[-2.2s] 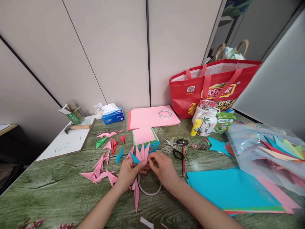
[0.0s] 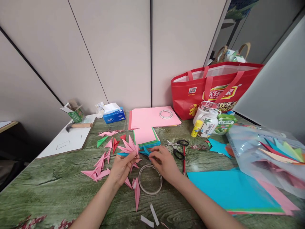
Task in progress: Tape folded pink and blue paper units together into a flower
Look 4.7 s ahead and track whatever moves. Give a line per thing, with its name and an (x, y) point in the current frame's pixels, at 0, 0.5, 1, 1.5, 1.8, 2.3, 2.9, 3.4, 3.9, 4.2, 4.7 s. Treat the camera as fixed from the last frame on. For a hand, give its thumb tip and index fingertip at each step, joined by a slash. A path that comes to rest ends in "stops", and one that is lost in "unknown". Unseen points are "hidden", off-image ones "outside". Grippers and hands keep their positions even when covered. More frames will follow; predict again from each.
pink and blue paper flower: (130, 149) (131, 151) (133, 152) (136, 154) (136, 154) (137, 153) (138, 154) (139, 155) (141, 156) stops
folded blue paper unit: (145, 151) (146, 156) (149, 153) (152, 151) (153, 152) (153, 149) (150, 153) stops
left hand: (137, 153)/(136, 155) (139, 154)/(138, 157) (140, 155)/(139, 152) (144, 159)/(144, 155) (144, 158)/(144, 156) (144, 157)/(143, 158) (146, 159)/(145, 160) (146, 161)/(146, 162) stops
right hand: (151, 158)/(148, 159) (151, 157)/(150, 158) (152, 154)/(151, 152) (157, 147)/(158, 147) (156, 149)/(156, 145) (153, 153)/(153, 152) (148, 159)/(149, 156) (148, 159)/(148, 156) (148, 161)/(149, 159) (147, 162)/(150, 162) (146, 163)/(151, 164)

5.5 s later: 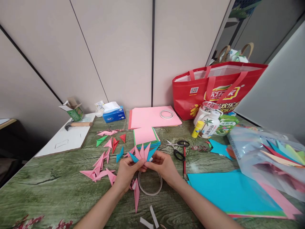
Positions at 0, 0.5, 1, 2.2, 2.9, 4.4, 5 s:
pink and blue paper flower: (142, 156) (145, 157) (147, 155) (142, 155) (143, 157) (133, 150) (127, 147)
folded blue paper unit: (152, 154) (154, 157) (156, 154) (152, 154) (153, 157) (141, 147) (134, 142)
folded blue paper unit: hidden hidden hidden hidden hidden (153, 156) (141, 159)
left hand: (147, 160)/(145, 164) (148, 162)/(147, 166) (146, 160)/(146, 165) (146, 160)/(143, 167) (146, 161)/(142, 167) (141, 156)/(140, 157) (135, 152)/(133, 154)
right hand: (145, 165)/(149, 162) (145, 166)/(148, 165) (146, 162)/(148, 161) (143, 166)/(146, 167) (142, 167)/(145, 170) (156, 159)/(151, 157) (146, 170)/(139, 170)

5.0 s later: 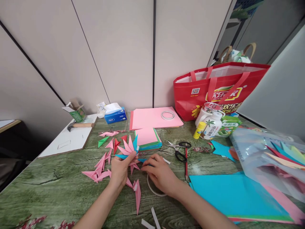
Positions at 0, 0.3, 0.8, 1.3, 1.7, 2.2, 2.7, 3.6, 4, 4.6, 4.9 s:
pink and blue paper flower: (129, 148) (121, 147) (121, 148) (126, 149) (129, 150) (138, 154) (141, 156) stops
folded blue paper unit: (136, 143) (128, 140) (129, 140) (134, 142) (136, 144) (146, 151) (150, 153) stops
folded pink paper unit: (134, 166) (134, 166) (132, 163) (141, 165) (150, 156) (160, 148) (161, 153) (160, 154) stops
left hand: (137, 153)/(135, 154) (129, 149)/(128, 153) (130, 150)/(128, 152) (134, 154)/(134, 157) (137, 154)/(136, 156) (145, 159)/(144, 159) (149, 162)/(147, 161) stops
right hand: (148, 171)/(140, 171) (148, 165)/(142, 163) (135, 160)/(133, 158) (147, 164)/(144, 163) (150, 161)/(152, 157) (154, 156)/(151, 157) (152, 160)/(151, 159) (153, 159)/(151, 162) (151, 161)/(151, 161) stops

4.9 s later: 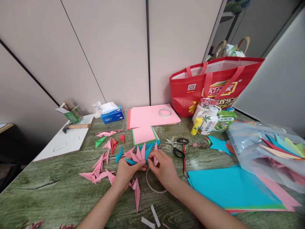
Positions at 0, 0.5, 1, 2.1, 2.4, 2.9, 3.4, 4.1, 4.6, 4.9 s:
pink and blue paper flower: (139, 155) (139, 155) (138, 155) (136, 153) (131, 150) (131, 150) (136, 153) (137, 154) stops
folded blue paper unit: (148, 151) (149, 152) (147, 152) (145, 150) (138, 146) (138, 146) (144, 150) stops
folded pink paper unit: (156, 153) (154, 153) (157, 152) (158, 152) (156, 155) (152, 154) (153, 151) (150, 153) stops
small white tape backing strip: hidden hidden hidden (149, 157) (144, 162) (147, 172) stops
left hand: (147, 161)/(144, 161) (148, 162)/(144, 163) (146, 160)/(145, 162) (145, 159)/(144, 161) (139, 155)/(138, 158) (139, 155)/(137, 159) (145, 159)/(143, 159) stops
right hand: (150, 160)/(149, 161) (151, 159)/(150, 161) (153, 157)/(152, 159) (152, 156)/(152, 159) (152, 161)/(150, 163) (150, 155)/(145, 152) (152, 152)/(152, 147) (151, 153)/(151, 151) (148, 158)/(149, 153) (148, 158)/(150, 157)

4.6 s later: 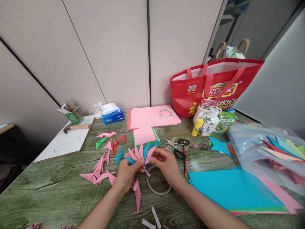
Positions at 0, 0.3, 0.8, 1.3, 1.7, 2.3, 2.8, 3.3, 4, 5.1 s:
pink and blue paper flower: (139, 155) (140, 155) (140, 155) (140, 156) (141, 156) (141, 157) (139, 156) (133, 152) (132, 151) (125, 147)
folded blue paper unit: (146, 151) (146, 151) (146, 151) (146, 152) (147, 152) (148, 154) (146, 151) (139, 146) (137, 146) (129, 141)
folded pink paper unit: (150, 153) (150, 154) (150, 154) (151, 155) (152, 154) (152, 156) (150, 154) (143, 149) (141, 148) (133, 143)
folded pink paper unit: (138, 196) (138, 196) (138, 196) (138, 196) (138, 196) (138, 196) (138, 196) (138, 196) (138, 196) (135, 185)
left hand: (145, 161)/(144, 162) (146, 160)/(144, 162) (146, 161)/(145, 163) (147, 162)/(145, 166) (148, 162)/(147, 167) (149, 166)/(147, 169) (147, 163)/(145, 165) (141, 157)/(140, 158) (141, 157)/(139, 158) (134, 152)/(131, 154)
right hand: (149, 159)/(150, 154) (148, 159)/(150, 158) (148, 160)/(150, 161) (147, 161)/(155, 157) (147, 161)/(150, 163) (146, 162)/(149, 165) (159, 147)/(160, 146) (150, 162)/(148, 155) (149, 164)/(147, 162) (140, 187)/(135, 185)

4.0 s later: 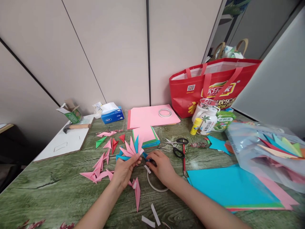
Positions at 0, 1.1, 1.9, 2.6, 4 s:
pink and blue paper flower: (132, 150) (124, 145) (133, 150) (137, 155) (138, 155)
folded blue paper unit: (136, 144) (128, 140) (138, 145) (144, 151) (144, 151)
folded pink paper unit: (140, 146) (132, 142) (142, 147) (148, 152) (149, 151)
folded pink paper unit: (137, 193) (135, 183) (151, 150) (150, 158) (150, 156)
left hand: (140, 155)/(139, 156) (133, 151)/(131, 152) (141, 156)/(139, 157) (146, 161)/(143, 154) (148, 161)/(145, 162)
right hand: (148, 163)/(146, 161) (140, 185)/(134, 183) (150, 152)/(149, 153) (149, 159)/(149, 160) (149, 159)/(148, 161)

